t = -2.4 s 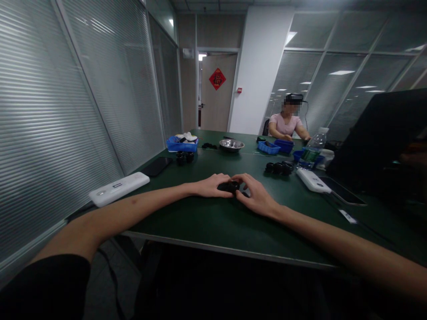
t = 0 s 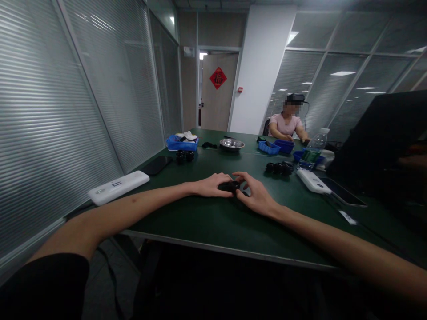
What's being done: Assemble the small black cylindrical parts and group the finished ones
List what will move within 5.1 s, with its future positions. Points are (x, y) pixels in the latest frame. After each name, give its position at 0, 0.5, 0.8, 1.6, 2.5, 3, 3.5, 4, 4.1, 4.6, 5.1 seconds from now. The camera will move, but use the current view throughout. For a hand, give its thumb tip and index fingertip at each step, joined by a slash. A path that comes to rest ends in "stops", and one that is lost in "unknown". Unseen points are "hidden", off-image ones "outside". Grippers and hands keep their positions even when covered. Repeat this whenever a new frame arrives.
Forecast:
right hand: (236, 191)/(233, 175) (236, 191)/(234, 174) (237, 191)/(232, 174) (236, 191)/(231, 183) (237, 191)/(232, 185) (242, 192)/(230, 185) (245, 189)/(229, 184) (247, 189)/(230, 187) (246, 189)/(230, 187) (246, 186)/(232, 181) (246, 185)/(233, 176)

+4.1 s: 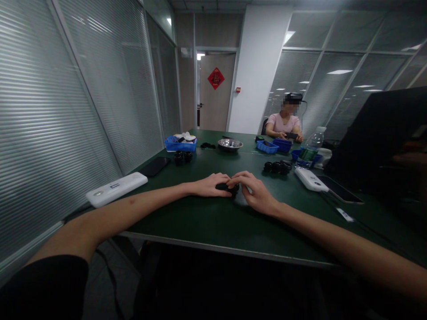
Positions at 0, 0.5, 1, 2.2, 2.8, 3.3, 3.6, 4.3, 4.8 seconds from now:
right hand: (244, 188)/(228, 186) (244, 185)/(230, 181) (244, 184)/(231, 176) (241, 193)/(227, 179) (241, 196)/(226, 181) (245, 192)/(227, 187) (245, 189)/(227, 186) (246, 189)/(230, 189) (249, 188)/(239, 193)

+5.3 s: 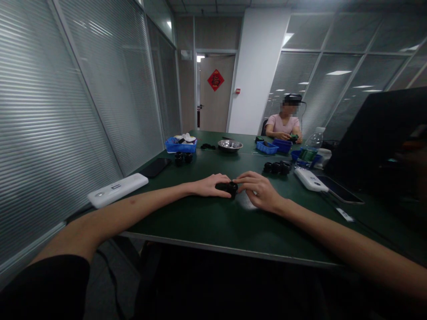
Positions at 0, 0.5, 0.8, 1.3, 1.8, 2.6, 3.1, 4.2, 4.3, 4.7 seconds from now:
right hand: (248, 190)/(237, 195) (249, 196)/(234, 194) (249, 197)/(231, 193) (250, 192)/(234, 190) (252, 188)/(238, 189) (247, 190)/(230, 181) (242, 197)/(227, 175) (248, 189)/(233, 179) (248, 190)/(232, 180) (246, 193)/(229, 179)

